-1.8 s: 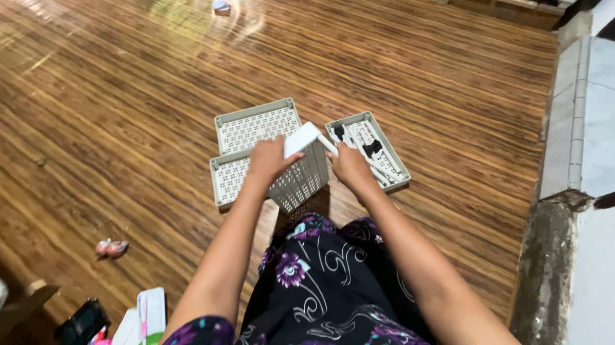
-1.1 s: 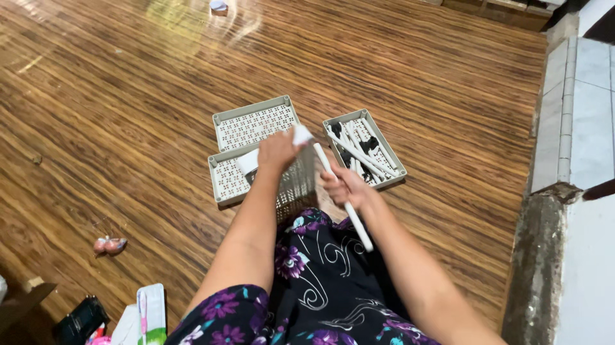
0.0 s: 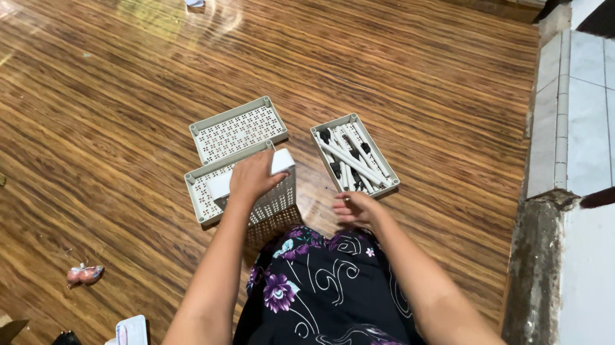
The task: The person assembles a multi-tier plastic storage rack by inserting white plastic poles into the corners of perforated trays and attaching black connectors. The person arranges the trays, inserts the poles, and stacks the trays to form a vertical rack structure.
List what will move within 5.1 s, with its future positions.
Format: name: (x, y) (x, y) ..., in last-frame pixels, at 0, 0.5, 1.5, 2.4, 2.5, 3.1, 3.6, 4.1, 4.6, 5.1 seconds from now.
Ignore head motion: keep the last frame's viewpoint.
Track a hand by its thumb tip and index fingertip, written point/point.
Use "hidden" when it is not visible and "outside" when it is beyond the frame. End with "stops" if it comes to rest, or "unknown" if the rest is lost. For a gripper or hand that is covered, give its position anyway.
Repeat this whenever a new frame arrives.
white perforated plastic tray: (259, 190) (289, 159) (364, 111) (360, 107) stops
white perforated plastic tray: (221, 186) (221, 186) (221, 186) (283, 167) (297, 158) (306, 135) stops
white perforated plastic tray: (238, 132) (238, 132) (238, 132) (238, 132) (238, 132) (238, 132) (233, 119) (255, 115) (273, 131) (310, 134)
plastic tray of poles and connectors: (355, 158) (355, 158) (415, 147) (415, 152) (415, 152) (415, 152) (415, 152) (415, 152) (437, 154) (478, 183)
left hand: (287, 175)/(271, 155) (303, 185)/(295, 155) (359, 189)/(366, 187) (328, 159)/(328, 137) (343, 153)/(336, 121) (304, 181)/(316, 176) (237, 155)/(226, 145) (268, 146)/(270, 137) (291, 166)/(290, 153) (320, 179)/(321, 158)
right hand: (341, 194)/(336, 197) (368, 210)/(368, 191) (398, 200)/(406, 190) (379, 210)/(389, 192) (380, 211)/(390, 191) (374, 208)/(388, 190) (376, 209)/(391, 191) (377, 212)/(391, 193) (399, 196)/(417, 195) (431, 222)/(454, 222)

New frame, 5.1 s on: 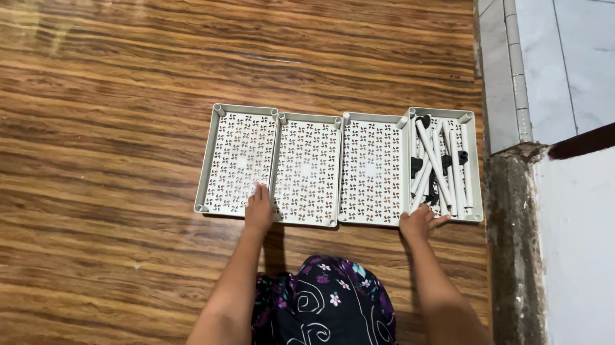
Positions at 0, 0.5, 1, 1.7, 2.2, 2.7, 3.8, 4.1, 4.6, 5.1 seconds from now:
white perforated plastic tray: (307, 170) (299, 169) (302, 164) (302, 164) (302, 164) (302, 164) (302, 164) (302, 164) (303, 167) (317, 125)
white perforated plastic tray: (238, 162) (231, 168) (236, 162) (232, 163) (207, 172) (259, 203) (266, 181) (238, 183) (193, 168) (122, 166)
left hand: (271, 207)/(263, 183) (319, 239)/(318, 207) (279, 208)/(266, 185) (249, 221)/(249, 205) (182, 200)/(187, 202) (145, 221)/(164, 215) (198, 212)/(180, 199) (186, 217)/(149, 219) (143, 230)/(116, 247) (80, 256)/(83, 267)
right hand: (404, 215)/(427, 206) (322, 242)/(323, 207) (387, 209)/(407, 189) (301, 229)/(291, 202) (272, 207)/(286, 181) (336, 178)/(332, 173) (365, 229)/(376, 203) (366, 241)/(376, 218) (302, 223)/(301, 218) (368, 149)/(356, 142)

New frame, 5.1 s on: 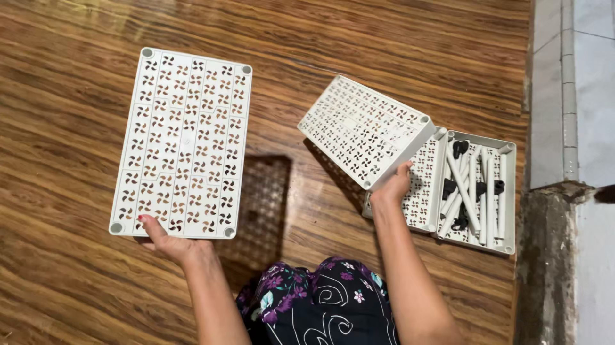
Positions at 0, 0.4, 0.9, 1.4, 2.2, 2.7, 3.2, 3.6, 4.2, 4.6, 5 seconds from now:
white perforated plastic tray: (421, 182) (421, 182) (411, 179) (370, 182) (332, 175) stops
white perforated plastic tray: (365, 132) (327, 129) (264, 195) stops
white perforated plastic tray: (184, 143) (188, 144) (259, 158) (290, 162) (283, 164) (247, 163) (182, 180) (230, 174) (186, 195) (170, 224) (167, 228)
plastic tray of poles and connectors: (478, 192) (478, 192) (478, 192) (478, 192) (442, 180) (397, 171) (417, 174) (424, 208) stops
white plastic pole: (463, 190) (463, 190) (463, 190) (463, 190) (463, 190) (463, 190) (463, 190) (406, 197) (429, 190) (268, 234) (284, 221)
left hand: (142, 215)/(139, 225) (142, 216)/(129, 219) (208, 210)/(188, 202) (238, 207)/(217, 200) (234, 205)/(208, 201) (199, 212)/(170, 208) (140, 240)/(98, 250) (191, 224)/(150, 222) (175, 223)/(122, 224) (168, 237)/(110, 241) (199, 249)/(189, 233)
right hand: (410, 163)/(398, 154) (329, 173)/(332, 176) (358, 211)/(355, 203) (333, 246)/(335, 226) (406, 226)/(410, 207) (375, 221)/(369, 201) (409, 221)/(404, 204) (404, 237)/(408, 226) (401, 206)/(397, 214) (302, 235)/(282, 217) (314, 235)/(310, 224)

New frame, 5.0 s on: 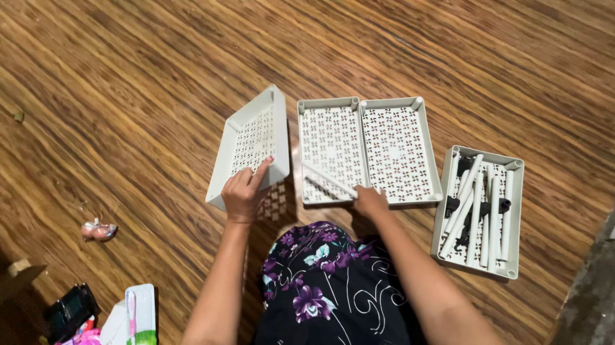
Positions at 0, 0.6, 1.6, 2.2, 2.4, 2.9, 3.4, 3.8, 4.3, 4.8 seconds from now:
white perforated plastic tray: (332, 151) (332, 151) (332, 151) (332, 151) (332, 151) (332, 151) (332, 151) (332, 151) (332, 151) (323, 132)
white perforated plastic tray: (250, 147) (254, 160) stops
white plastic pole: (334, 182) (402, 164) (406, 189) (401, 195) (399, 202) (421, 216) (439, 196) (451, 181) (465, 166) (427, 141)
white plastic pole: hidden hidden hidden hidden hidden hidden hidden (475, 194) (468, 187) (463, 198)
left hand: (267, 176)/(268, 157) (271, 212)/(271, 207) (333, 207)/(333, 211) (332, 207)/(332, 207) (382, 210)/(380, 171) (402, 191)/(401, 192) (392, 190)/(400, 167) (394, 190)/(403, 176) (401, 158)/(403, 156) (315, 179)/(313, 169)
right hand: (357, 204)/(356, 193) (409, 173)/(397, 172) (385, 187)/(386, 185) (377, 197)/(377, 194) (375, 198)/(376, 191) (429, 111)/(465, 79) (374, 125)/(401, 98) (393, 136)/(404, 120) (441, 235)/(444, 229) (470, 196)/(467, 195)

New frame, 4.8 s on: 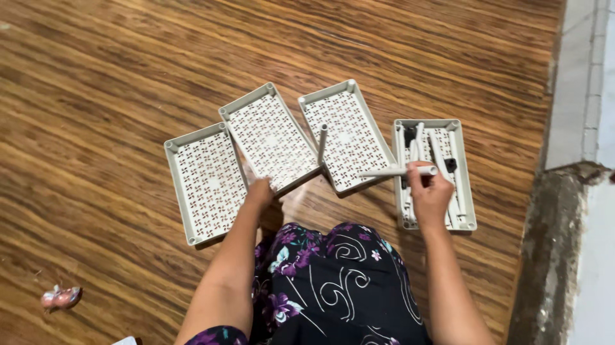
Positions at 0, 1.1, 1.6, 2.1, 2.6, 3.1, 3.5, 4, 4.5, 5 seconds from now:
white perforated plastic tray: (271, 140) (279, 159) (280, 158) (280, 158) (280, 158) (280, 158) (277, 156) (279, 162) (298, 157) (306, 171)
white plastic pole: (399, 172) (308, 181) (310, 196) (306, 203) (327, 183) (226, 107) stops
white plastic pole: hidden hidden hidden hidden (430, 167) (436, 166) (427, 156) (327, 151) (318, 117) (333, 154)
left hand: (277, 187)/(272, 177) (323, 210)/(325, 202) (327, 197)/(322, 180) (332, 187)/(332, 183) (329, 190)/(318, 197) (360, 203)/(357, 201) (303, 195)/(294, 195) (278, 188)/(279, 189) (325, 170)/(327, 169) (281, 214)/(281, 212)
right hand: (409, 167)/(407, 167) (334, 168)/(339, 169) (326, 177)/(331, 178) (301, 115)/(323, 69) (357, 143)/(360, 135) (415, 206)/(415, 202) (424, 187)/(421, 182) (389, 166)/(381, 163) (362, 139)/(363, 131) (369, 155)/(369, 152)

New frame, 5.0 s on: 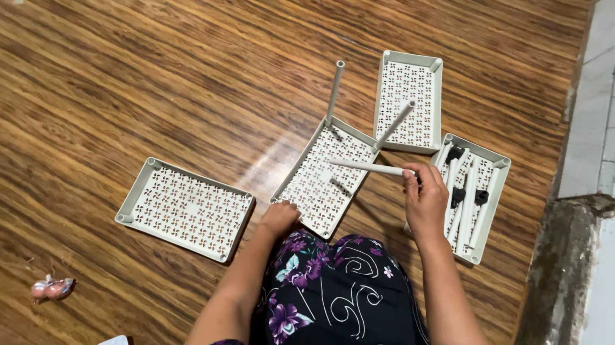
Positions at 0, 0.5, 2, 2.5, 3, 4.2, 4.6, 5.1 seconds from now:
white perforated plastic tray: (325, 178) (316, 158) (317, 165) (314, 156) (332, 162) (347, 164) stops
white plastic pole: (373, 168) (391, 183) hidden (471, 143) stops
white plastic pole: hidden hidden (448, 196) (448, 196) (449, 194) (406, 185) (403, 188) hidden
left hand: (294, 219)/(294, 217) (336, 209)/(332, 209) (369, 186)/(368, 177) (308, 211)/(306, 206) (362, 203)/(360, 202) (394, 194)/(400, 185) (403, 193)/(404, 191) (400, 194)/(409, 179)
right hand: (406, 171)/(406, 168) (405, 179)/(407, 175) (339, 138)/(360, 100) (418, 183)/(426, 180) (431, 221)/(436, 226) (397, 179)/(408, 174) (448, 126)/(509, 87) (385, 147)/(407, 117)

